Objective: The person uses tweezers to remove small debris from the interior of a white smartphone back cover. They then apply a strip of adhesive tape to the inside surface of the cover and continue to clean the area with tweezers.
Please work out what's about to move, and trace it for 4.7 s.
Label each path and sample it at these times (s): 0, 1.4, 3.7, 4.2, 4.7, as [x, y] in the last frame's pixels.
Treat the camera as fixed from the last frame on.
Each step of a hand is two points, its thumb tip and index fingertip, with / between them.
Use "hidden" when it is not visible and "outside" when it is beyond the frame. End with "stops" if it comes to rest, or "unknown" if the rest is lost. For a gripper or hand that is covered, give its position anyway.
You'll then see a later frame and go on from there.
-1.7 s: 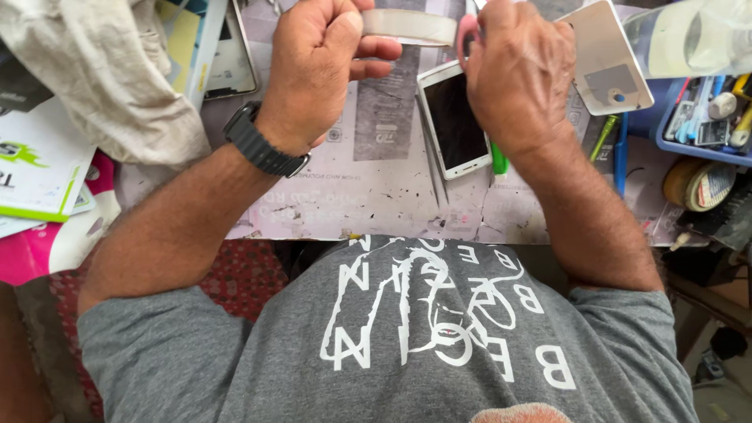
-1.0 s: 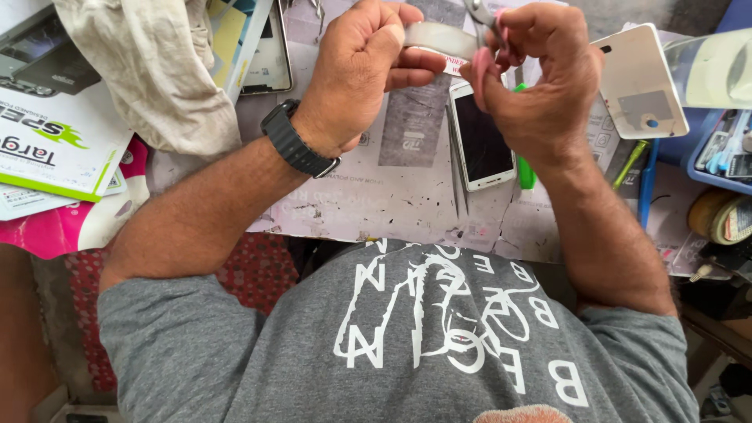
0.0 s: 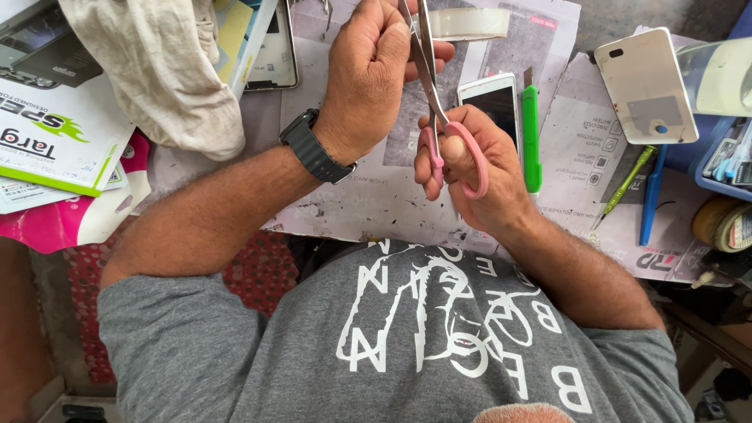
roll of clear tape: [461, 24] [418, 28] stops
white phone back cover: [645, 87] [645, 87] hidden [687, 163] [682, 149]
left hand: [397, 21]/[406, 41] [343, 7]/[348, 22] unknown
right hand: [451, 140]/[427, 130] [512, 22]/[514, 16] [676, 202]/[734, 204] [702, 176]/outside [710, 180]/outside

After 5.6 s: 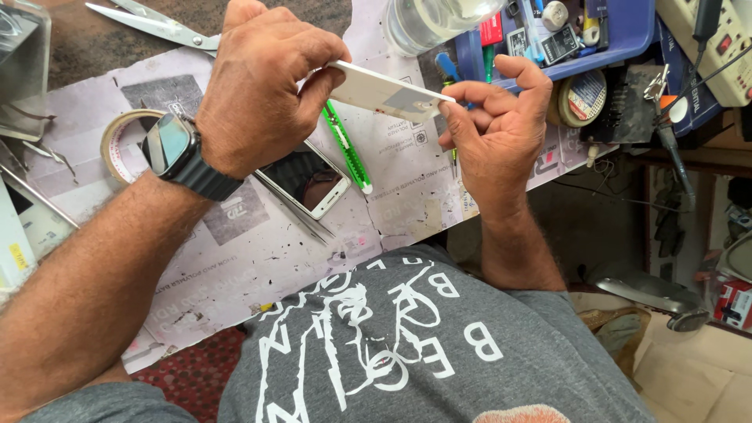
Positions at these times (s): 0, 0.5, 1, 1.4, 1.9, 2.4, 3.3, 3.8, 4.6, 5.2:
white phone back cover: [388, 92] [366, 87] [359, 90] [347, 89] [261, 117] [168, 168] [164, 182] [165, 180] [179, 180] [229, 161]
left hand: [330, 72]/[338, 72] [301, 65]/[308, 69] [292, 72]/[301, 68] [272, 76]/[281, 72] [179, 148]/[189, 141] [132, 214]/[123, 219] [140, 223]/[124, 233] [144, 225]/[125, 232] [164, 229]/[148, 238] [190, 239]/[176, 238]
right hand: [448, 103]/[497, 71] [462, 40]/[489, 20] [463, 19]/[474, 20] [471, 43]/[477, 43] [395, 143]/[389, 145] [276, 170]/[279, 172] [244, 158]/[249, 168] [245, 155]/[243, 159] stops

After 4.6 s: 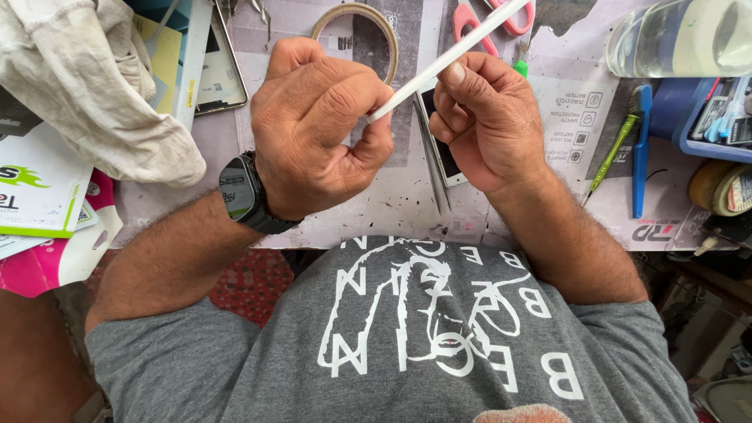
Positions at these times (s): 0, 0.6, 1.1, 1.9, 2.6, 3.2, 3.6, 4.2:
white phone back cover: [449, 56] [464, 68] [469, 74] [463, 74] [460, 76] [457, 79] [452, 78] [443, 77]
left hand: [383, 97]/[385, 96] [387, 121]/[399, 111] [404, 146]/[414, 135] [409, 152]/[408, 142] [407, 153]/[406, 142] [400, 145]/[396, 142] [394, 130]/[391, 128] [383, 122]/[382, 124]
right hand: [462, 69]/[452, 78] [460, 66]/[450, 75] [456, 64]/[452, 64] [445, 66]/[449, 67] [447, 65]/[449, 59] [459, 70]/[456, 42] [460, 71]/[457, 67] [463, 78]/[448, 77]

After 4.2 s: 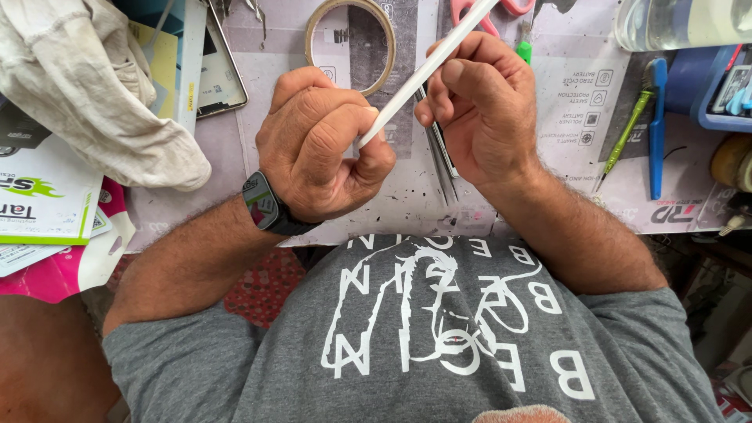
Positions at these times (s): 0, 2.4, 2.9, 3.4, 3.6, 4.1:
white phone back cover: [430, 66] hidden hidden [334, 74] [361, 63] [374, 44]
metal tweezers: [439, 153] [441, 182] [468, 83] [498, 117] [558, 97] [488, 62]
white smartphone: [439, 154] [439, 154] [504, 83] [492, 78] stops
green utility knife: [524, 51] [524, 51] [561, 105] [561, 85] stops
right hand: [457, 65]/[442, 65] [459, 199]/[449, 180] [474, 117]/[470, 111] [511, 106]/[502, 117] [510, 95]/[527, 88] [461, 53]/[476, 51]

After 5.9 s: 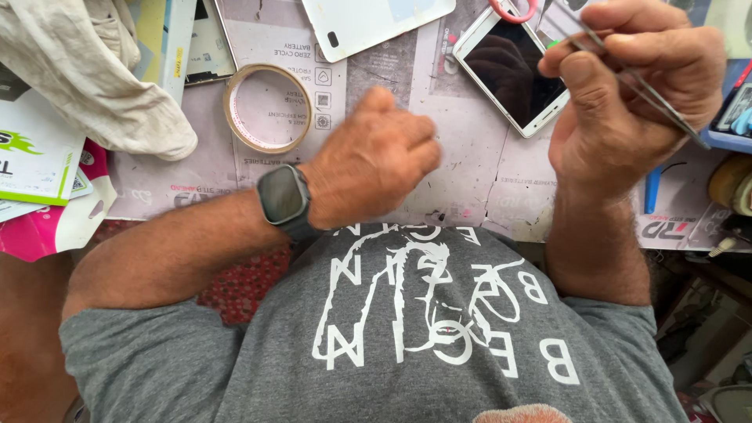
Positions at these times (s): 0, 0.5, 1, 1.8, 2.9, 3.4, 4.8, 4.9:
white phone back cover: [376, 19] [376, 19] outside outside outside stops
metal tweezers: [635, 80] [563, 78] [536, 68] [508, 37] [501, 25] stops
left hand: [430, 153]/[422, 158] [419, 135]/[432, 146] [373, 40]/outside [364, 51]/[371, 27] stops
right hand: [576, 56]/[621, 44] [515, 67]/[551, 50] [487, 59]/[519, 42] [462, 28]/[492, 15] [457, 12]/[486, 5] stops

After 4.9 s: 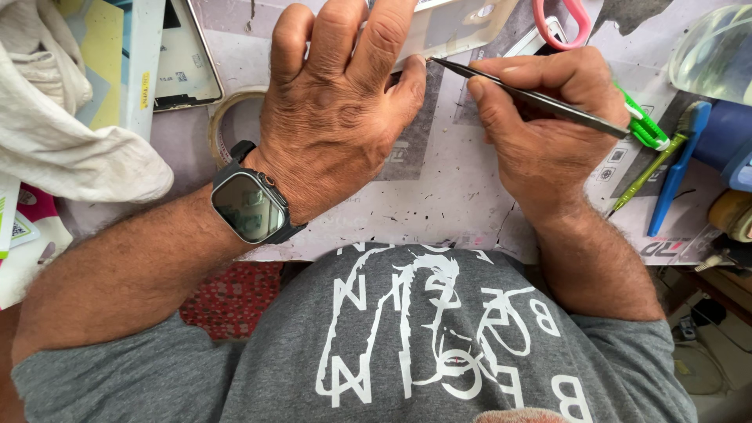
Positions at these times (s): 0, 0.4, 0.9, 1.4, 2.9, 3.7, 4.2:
white phone back cover: [452, 26] [450, 27] [453, 26] [453, 28] [447, 57] [450, 44] [438, 40]
metal tweezers: [529, 98] [526, 100] [524, 100] [525, 101] [578, 131] [530, 77] [488, 77]
left hand: [374, 95]/[387, 71] [372, 94]/[385, 74] [375, 95]/[388, 74] [374, 95]/[384, 74] [372, 97]/[372, 100] [365, 95]/[369, 96] [365, 99]/[366, 94]
right hand: [479, 77]/[513, 75] [476, 78]/[509, 82] [476, 81]/[509, 79] [474, 81]/[510, 79] [541, 146]/[539, 95] [466, 79]/[495, 64] [438, 78]/[462, 74]

